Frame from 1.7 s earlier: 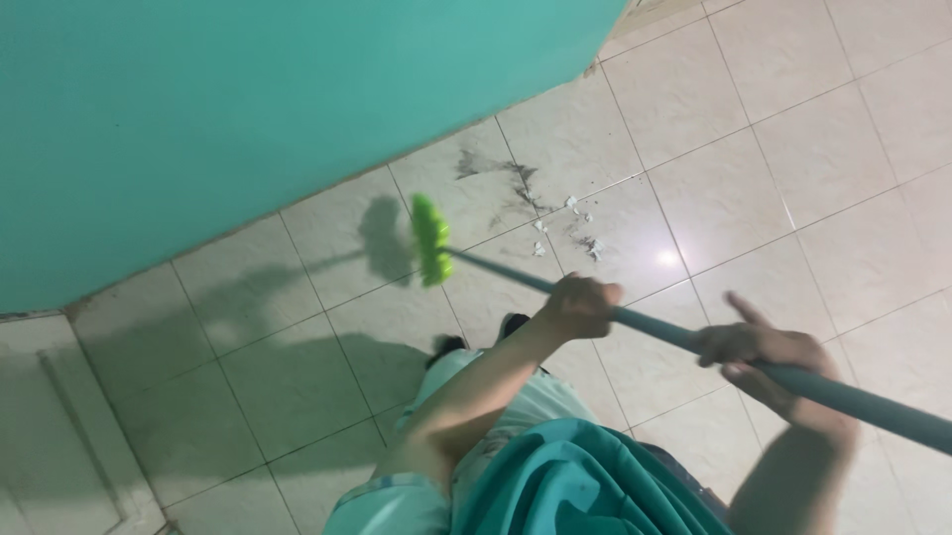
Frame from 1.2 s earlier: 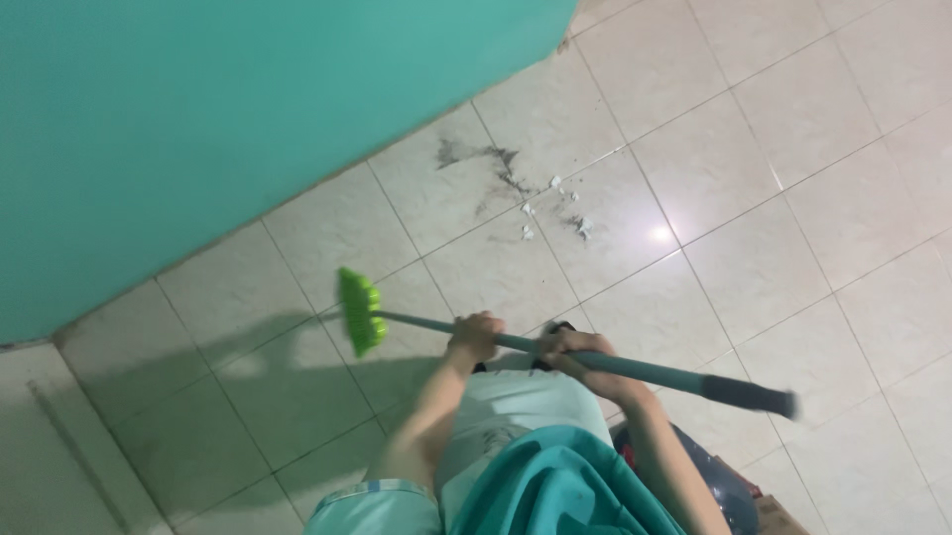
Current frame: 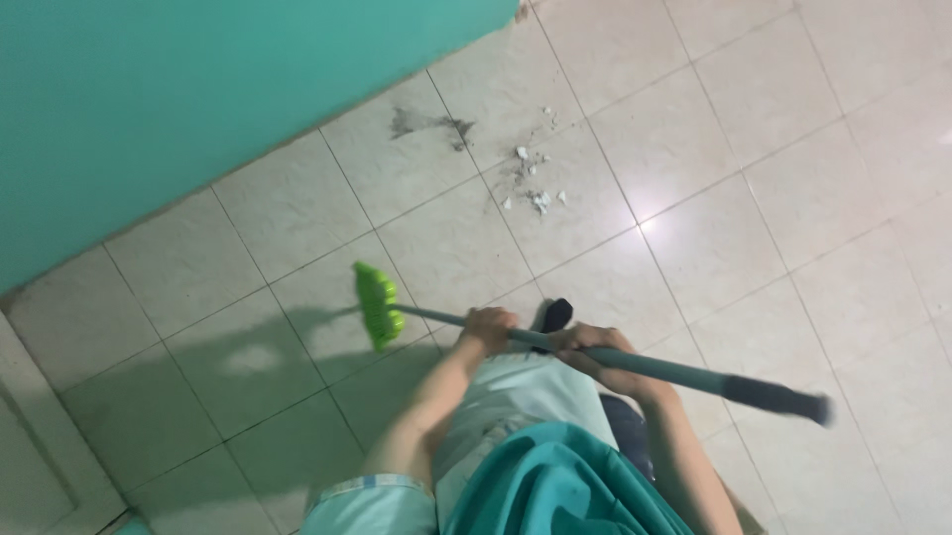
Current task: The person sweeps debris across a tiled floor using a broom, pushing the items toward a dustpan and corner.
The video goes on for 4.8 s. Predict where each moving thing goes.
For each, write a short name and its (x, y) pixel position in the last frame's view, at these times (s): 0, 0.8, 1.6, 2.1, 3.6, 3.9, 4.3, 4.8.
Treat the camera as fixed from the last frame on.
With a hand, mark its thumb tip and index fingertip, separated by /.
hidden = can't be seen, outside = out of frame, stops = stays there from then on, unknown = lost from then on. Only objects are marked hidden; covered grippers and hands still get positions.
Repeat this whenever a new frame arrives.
green broom with gray handle: (524, 337) (632, 307) (740, 228) (607, 267) (501, 210) (540, 129) (470, 161) (464, 158)
left hand: (509, 326)/(511, 324) (600, 308)/(600, 302) (787, 248)/(788, 241) (571, 277)/(568, 266) (490, 226)/(497, 217) (594, 201)/(596, 193) (462, 182)/(456, 180) (461, 189)/(468, 177)
right hand: (564, 355)/(571, 354) (726, 314)/(712, 313) (942, 278)/(929, 271) (682, 261)/(674, 264) (524, 202)/(521, 197) (639, 186)/(639, 178) (516, 143)/(516, 145) (468, 140)/(470, 138)

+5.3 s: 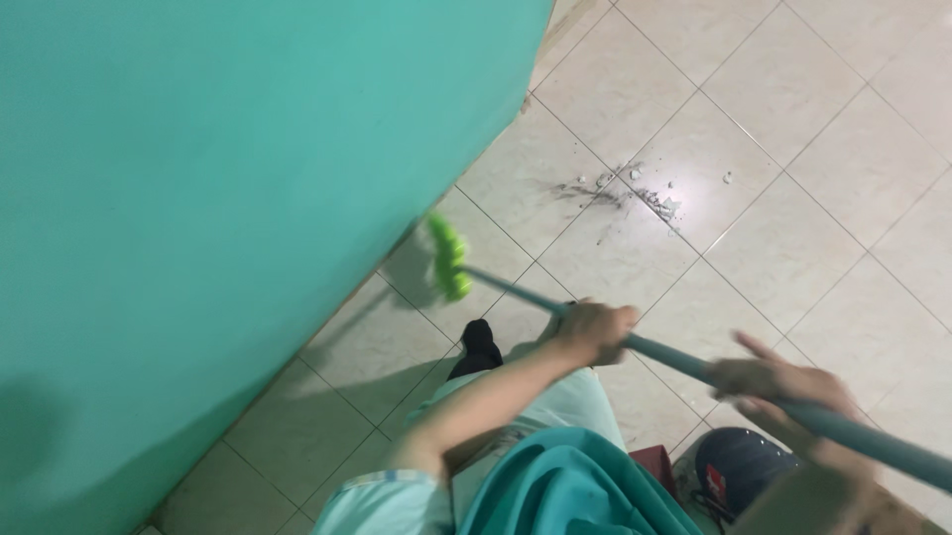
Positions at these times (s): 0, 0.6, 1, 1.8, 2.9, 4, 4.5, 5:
green broom with gray handle: (556, 308) (619, 242) (621, 176) (694, 185) (715, 204) (689, 313) (635, 419) (723, 475)
left hand: (620, 339)/(623, 331) (587, 252)/(590, 246) (665, 219)/(669, 211) (660, 192)/(671, 185) (719, 280)/(723, 277) (684, 375)/(695, 374) (607, 393)/(611, 392) (730, 527)/(734, 522)
right hand: (742, 401)/(727, 394) (672, 241)/(669, 239) (816, 202)/(816, 207) (749, 190)/(751, 196) (822, 314)/(825, 322) (784, 484)/(785, 483) (681, 479)/(681, 473) outside

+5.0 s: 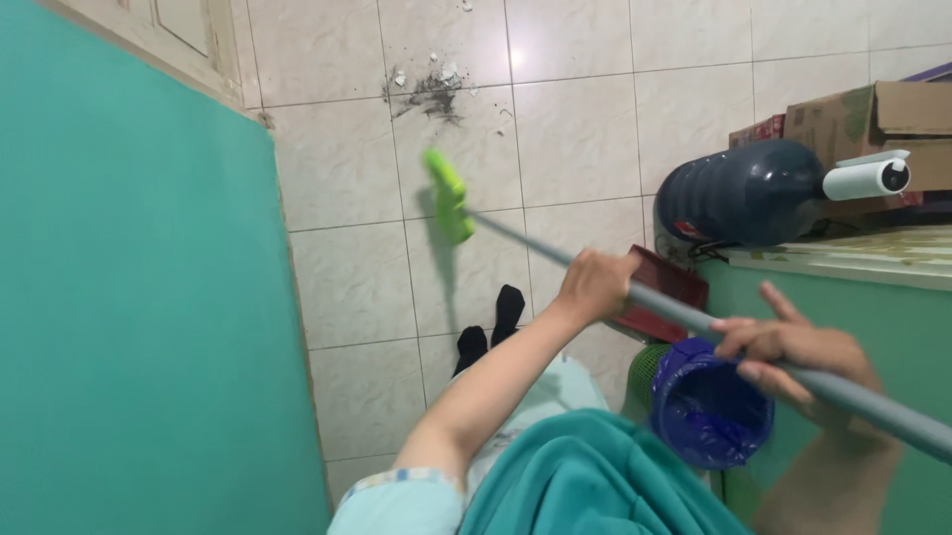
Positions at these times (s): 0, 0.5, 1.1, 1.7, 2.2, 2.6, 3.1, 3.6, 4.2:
green broom with gray handle: (562, 259) (557, 375) (672, 371) (687, 437) (670, 496) outside outside outside outside
left hand: (628, 283)/(625, 277) (531, 367)/(536, 360) (726, 376)/(723, 371) (659, 408)/(657, 402) (714, 484)/(712, 481) outside/(537, 534) outside outside outside
right hand: (737, 366)/(736, 362) (605, 405)/(608, 407) (884, 490)/(888, 492) (763, 497)/(758, 492) outside outside outside outside outside

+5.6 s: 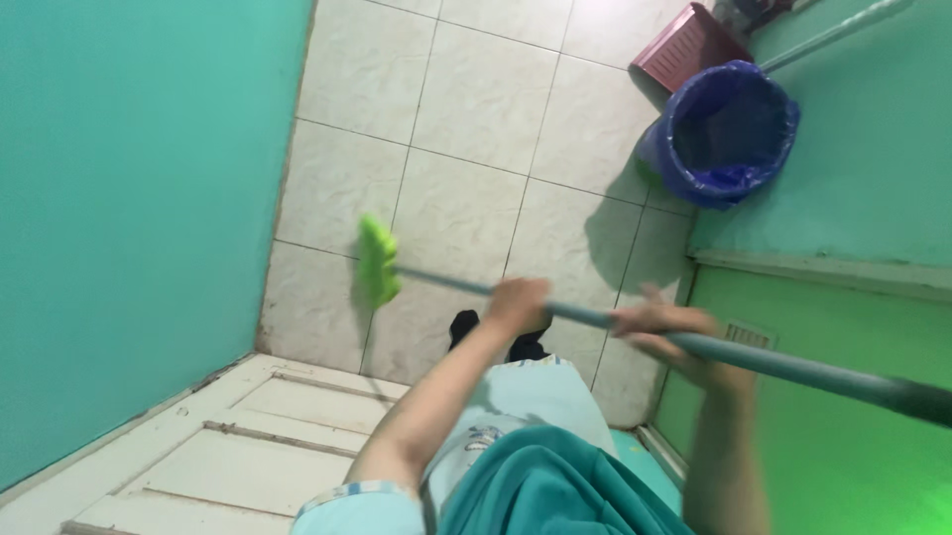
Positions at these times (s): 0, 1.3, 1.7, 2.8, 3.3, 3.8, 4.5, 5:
green broom with gray handle: (564, 311) (468, 174) (595, 85) outside outside outside outside outside
left hand: (541, 304)/(540, 300) (448, 187)/(454, 182) (563, 105)/(571, 99) outside outside outside outside outside
right hand: (634, 345)/(626, 332) (501, 163)/(495, 157) (636, 75)/(631, 71) outside outside outside outside outside

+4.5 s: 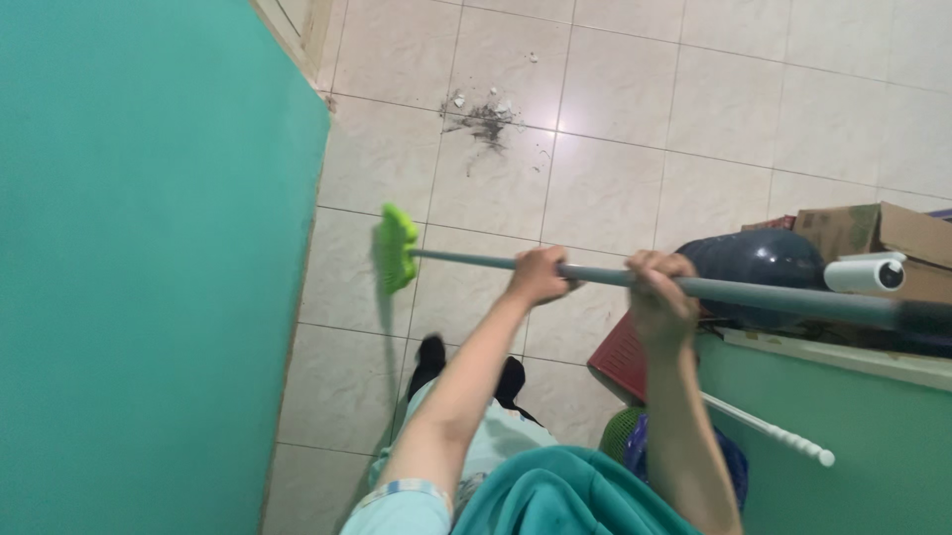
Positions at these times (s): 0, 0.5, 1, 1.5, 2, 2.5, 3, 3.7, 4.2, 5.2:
green broom with gray handle: (580, 273) (505, 221) (648, 132) (638, 151) (574, 33) (525, 110) outside (585, 4) (503, 22) outside
left hand: (579, 283)/(560, 273) (495, 231)/(501, 228) (630, 154)/(629, 150) (609, 180)/(619, 170) (642, 97)/(640, 90) (505, 139)/(513, 139) (661, 27)/(663, 24) (583, 45)/(589, 40) (482, 57)/(486, 54) outside
right hand: (649, 274)/(657, 286) (525, 202)/(533, 214) (726, 109)/(739, 129) (679, 115)/(694, 131) outside/(743, 19) (558, 70)/(564, 87) outside outside outside outside

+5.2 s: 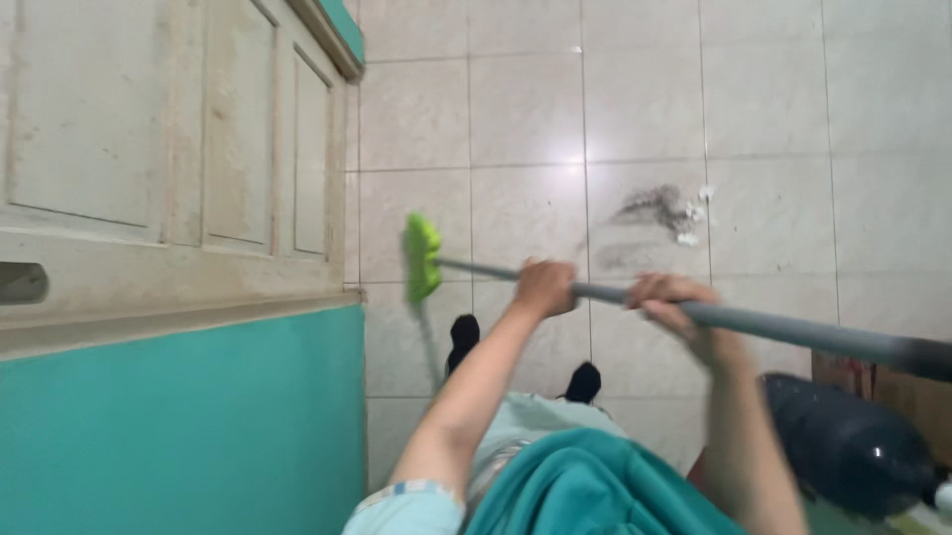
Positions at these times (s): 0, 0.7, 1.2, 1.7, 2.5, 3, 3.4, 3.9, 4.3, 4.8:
green broom with gray handle: (591, 291) (590, 265) (540, 264) (710, 219) (515, 189) (580, 93) (479, 155) (685, 61) (540, 45) (578, 13)
left hand: (569, 288)/(568, 286) (596, 268)/(603, 258) (519, 271)/(521, 266) (694, 227)/(700, 222) (502, 214)/(510, 205) (647, 157)/(648, 151) (465, 180)/(469, 177) (676, 99)/(683, 96) (523, 91)/(526, 79) (583, 63)/(599, 43)
right hand: (643, 306)/(653, 315) (590, 286)/(596, 290) (587, 263)/(577, 262) (741, 226)/(747, 227) (533, 166)/(540, 172) (675, 128)/(683, 132) (498, 134)/(506, 136) (702, 30)/(709, 35) outside/(580, 1) outside

